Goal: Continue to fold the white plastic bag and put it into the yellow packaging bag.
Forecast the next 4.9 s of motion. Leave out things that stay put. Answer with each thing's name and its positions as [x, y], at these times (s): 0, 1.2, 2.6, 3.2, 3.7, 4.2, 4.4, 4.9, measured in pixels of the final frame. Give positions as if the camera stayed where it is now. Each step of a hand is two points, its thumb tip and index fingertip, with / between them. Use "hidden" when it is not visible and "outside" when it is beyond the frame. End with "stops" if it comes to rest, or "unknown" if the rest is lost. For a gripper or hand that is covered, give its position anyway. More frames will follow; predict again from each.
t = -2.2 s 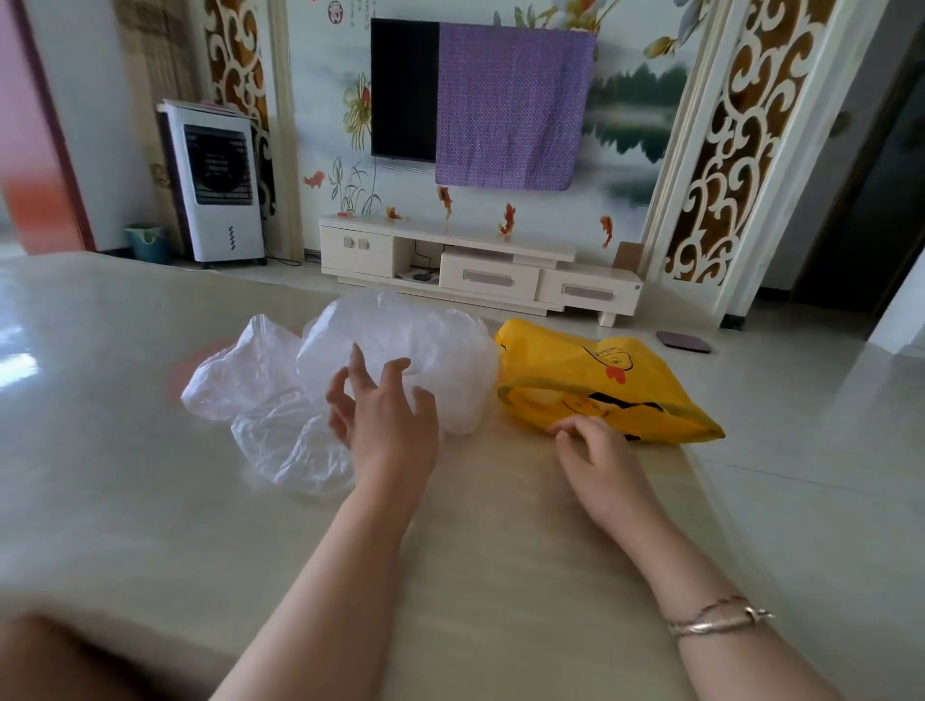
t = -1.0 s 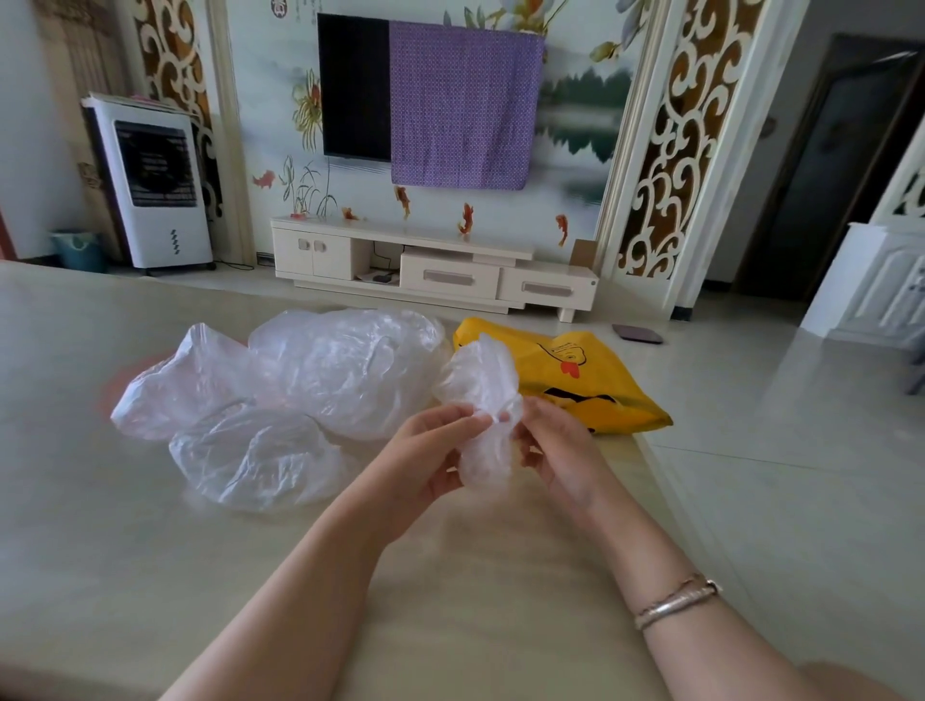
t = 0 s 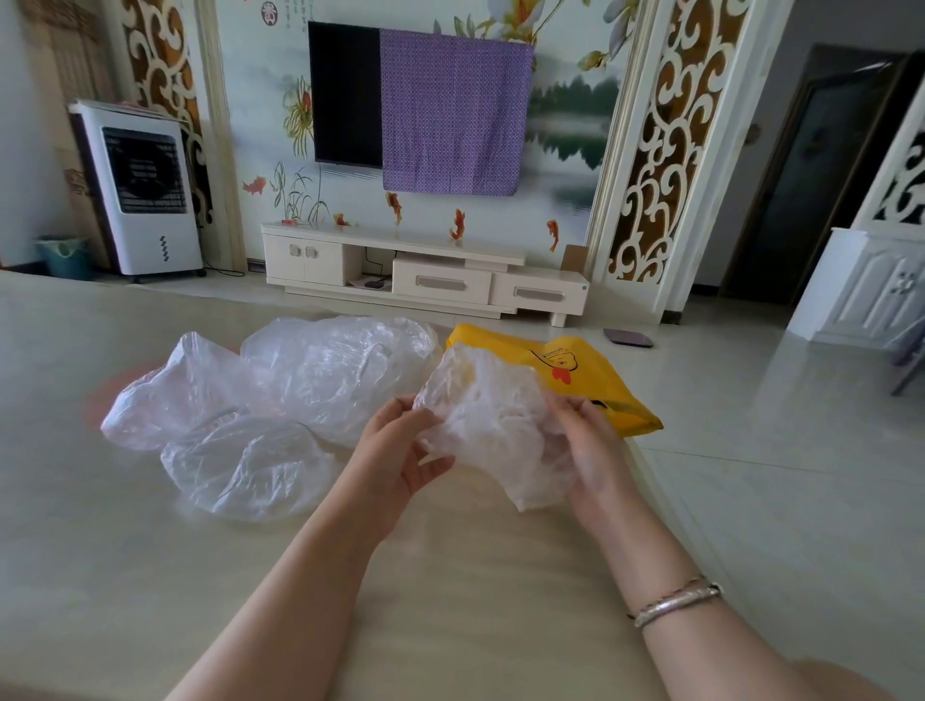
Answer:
small translucent white plastic bag: [494, 423] [415, 426] [509, 444] [503, 490] [506, 492] [507, 497] [502, 499] [497, 471]
left hand: [442, 418]/[440, 406] [393, 383]/[403, 376] [434, 422]/[440, 419] [431, 445]/[434, 412] [523, 517]/[486, 437] [512, 480]/[493, 427] [502, 488]/[477, 470] [462, 466]/[453, 474]
right hand: [544, 389]/[546, 402] [460, 383]/[425, 402] [585, 426]/[584, 430] [549, 461]/[552, 447] [530, 503]/[526, 447] [528, 528]/[527, 463] [526, 535]/[519, 495] [512, 489]/[524, 474]

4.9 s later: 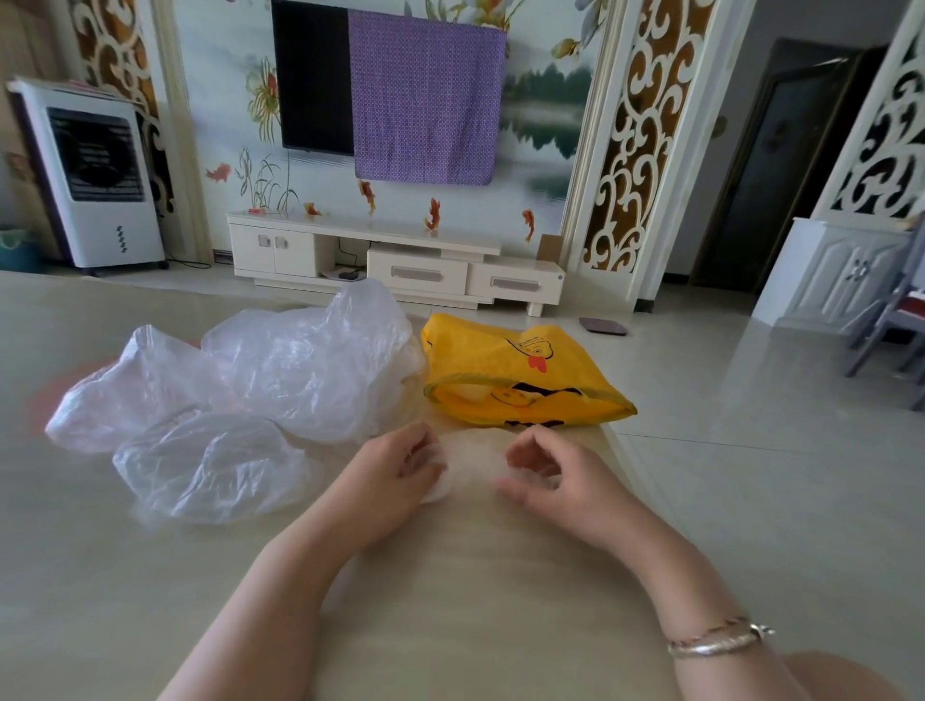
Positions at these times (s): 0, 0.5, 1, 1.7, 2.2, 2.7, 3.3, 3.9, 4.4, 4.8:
small translucent white plastic bag: [474, 463] [478, 468] [471, 476] [439, 489] [475, 462] [488, 516] [447, 461] [453, 459] [453, 457] [457, 466]
left hand: [438, 459]/[429, 467] [427, 437]/[433, 471] [421, 453]/[430, 440] [402, 454]/[381, 441] [430, 469]/[430, 467] [502, 455]/[494, 439] [428, 440]/[409, 416] [425, 442]/[437, 459] [432, 471]/[430, 449] [444, 459]/[438, 440]
right hand: [488, 481]/[501, 464] [528, 443]/[519, 469] [500, 450]/[522, 461] [455, 482]/[494, 473] [510, 424]/[522, 436] [502, 426]/[515, 432] [466, 502]/[459, 469] [465, 471]/[483, 499] [457, 458]/[478, 447] [470, 495]/[457, 456]

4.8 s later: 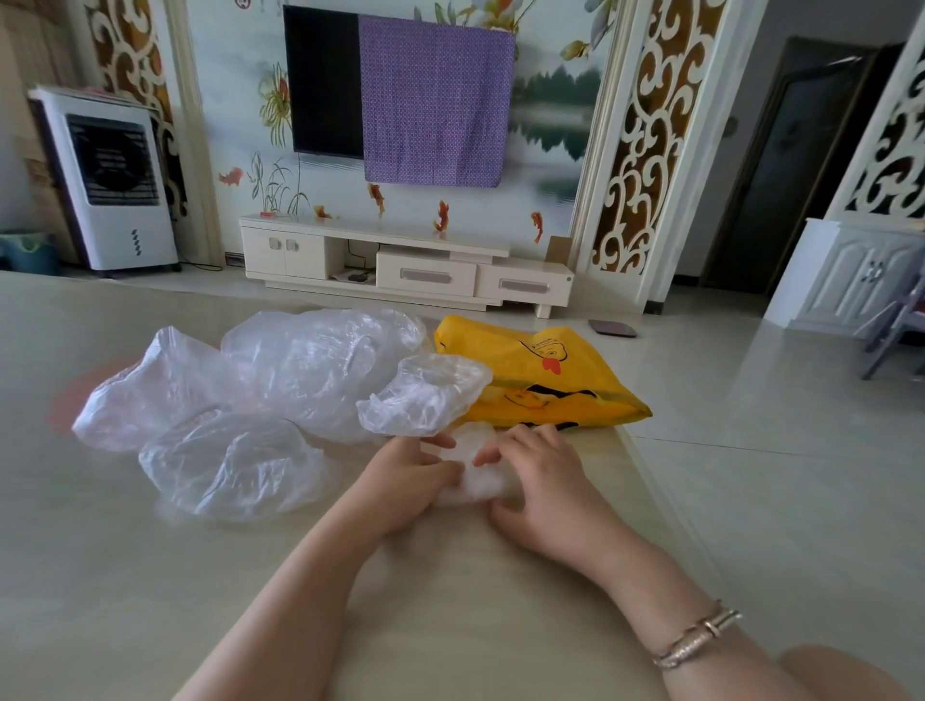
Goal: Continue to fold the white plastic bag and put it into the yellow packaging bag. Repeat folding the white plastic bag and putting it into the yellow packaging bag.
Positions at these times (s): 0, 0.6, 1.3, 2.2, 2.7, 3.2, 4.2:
small translucent white plastic bag: [473, 467] [493, 478] [499, 477] [508, 454] hidden hidden hidden
small translucent white plastic bag: [423, 395] [423, 395] [423, 395] [423, 395] [423, 395] [423, 395] [477, 401]
left hand: [461, 459]/[454, 440] [505, 454]/[498, 439] [477, 448]/[464, 472] [495, 435]/[482, 427] [471, 407]/[469, 418] [470, 417]/[464, 424] [442, 439]/[427, 435]
right hand: [486, 495]/[473, 457] [509, 476]/[515, 488] [513, 451]/[540, 490] [526, 446]/[536, 444] [489, 409]/[481, 400] [482, 409]/[479, 409] [522, 395]/[516, 391]

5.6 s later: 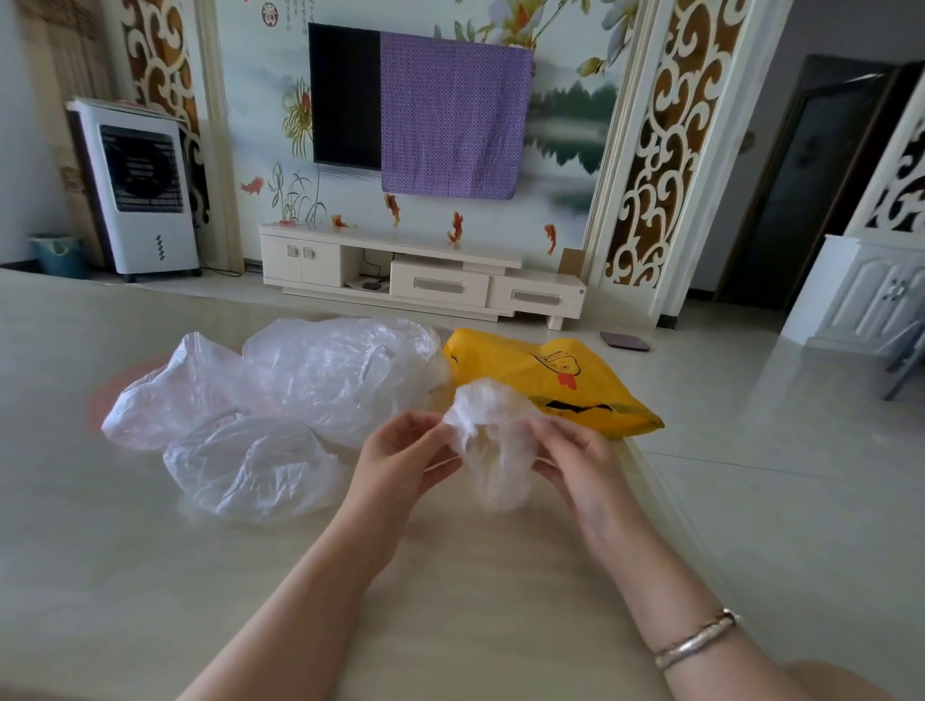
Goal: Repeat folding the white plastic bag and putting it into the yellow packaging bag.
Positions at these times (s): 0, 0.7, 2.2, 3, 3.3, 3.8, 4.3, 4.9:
small translucent white plastic bag: [493, 438] [509, 501] [500, 503] [505, 508] [500, 487] [494, 478] [503, 484] [534, 478]
left hand: [455, 432]/[456, 433] [472, 446]/[476, 451] [481, 481]/[486, 454] [509, 523]/[484, 499] [501, 543]/[478, 496] [445, 448]/[441, 471] [456, 459]/[477, 427] [514, 470]/[512, 440]
right hand: [530, 419]/[511, 423] [530, 416]/[518, 447] [514, 477]/[496, 435] [525, 570]/[524, 513] [533, 486]/[539, 504] [523, 444]/[541, 467] [522, 454]/[553, 448] [531, 443]/[568, 466]

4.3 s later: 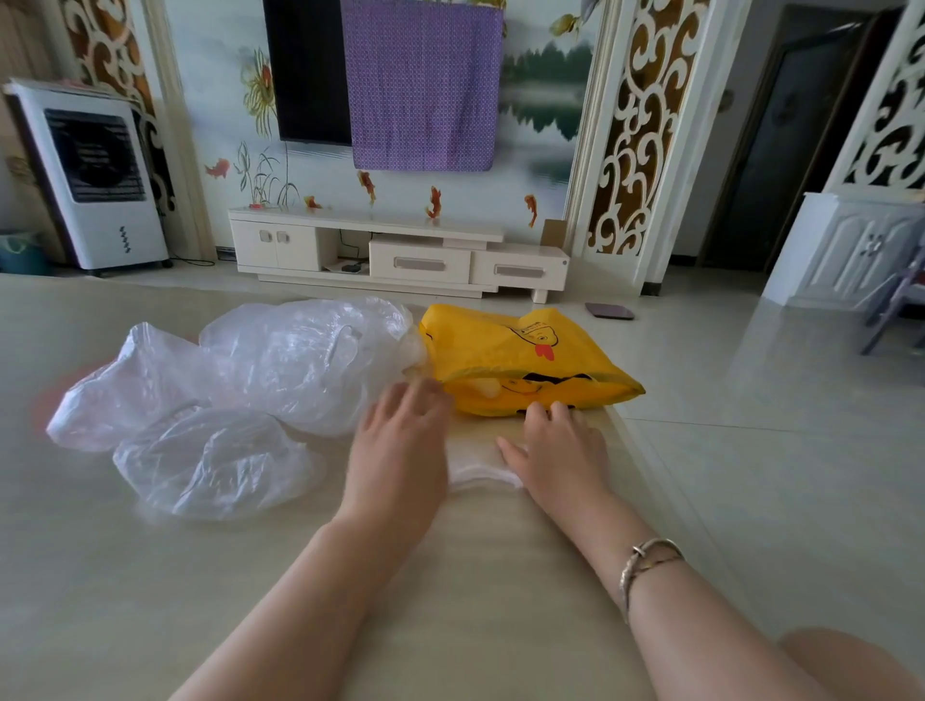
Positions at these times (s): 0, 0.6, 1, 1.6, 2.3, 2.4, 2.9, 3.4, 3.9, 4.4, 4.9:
small translucent white plastic bag: [480, 460] [510, 452] [472, 514] [444, 430] [455, 445] [457, 446] [452, 451] [452, 452] [459, 447] [459, 451] [457, 456]
left hand: [428, 438]/[449, 403] [489, 445]/[487, 415] [506, 433]/[528, 435] [428, 418]/[411, 389] [437, 438]/[441, 437] [436, 417]/[446, 436] [438, 448]/[427, 415] [440, 442]/[424, 415] [485, 466]/[461, 415] [419, 426]/[431, 417] [418, 432]/[423, 417]
right hand: [499, 429]/[531, 420] [506, 417]/[544, 438] [502, 408]/[543, 429] [452, 488]/[463, 410] [467, 467]/[467, 471] [470, 451]/[475, 474] [459, 454]/[483, 438] [469, 508]/[448, 458] [467, 452]/[459, 452] [471, 418]/[479, 427] [458, 438]/[470, 439]

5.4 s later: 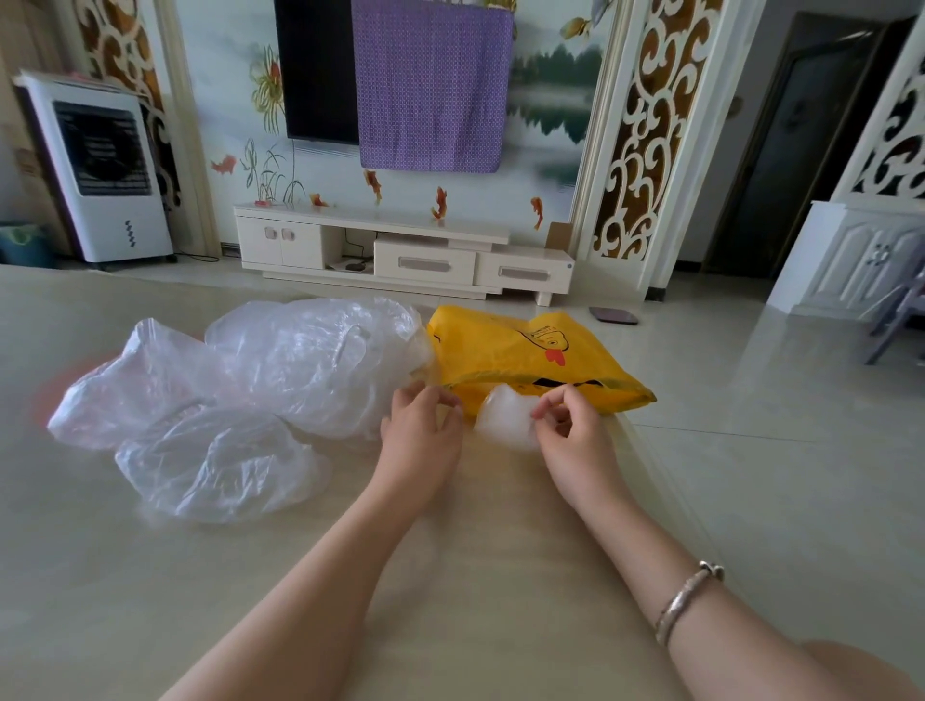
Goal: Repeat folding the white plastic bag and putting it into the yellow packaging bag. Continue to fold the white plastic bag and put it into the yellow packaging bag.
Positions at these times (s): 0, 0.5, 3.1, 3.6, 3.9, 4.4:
small translucent white plastic bag: hidden hidden [488, 417] [488, 400] [519, 426] [499, 459]
left hand: [455, 407]/[463, 405] [444, 407]/[454, 382] [467, 397]/[461, 407] [427, 389]/[436, 412] [426, 376]/[447, 406] [455, 394]/[456, 398]
right hand: [540, 415]/[534, 413] [480, 392]/[483, 399] [476, 419]/[462, 401] [541, 376]/[539, 400] [567, 368]/[549, 390] [524, 382]/[516, 415]

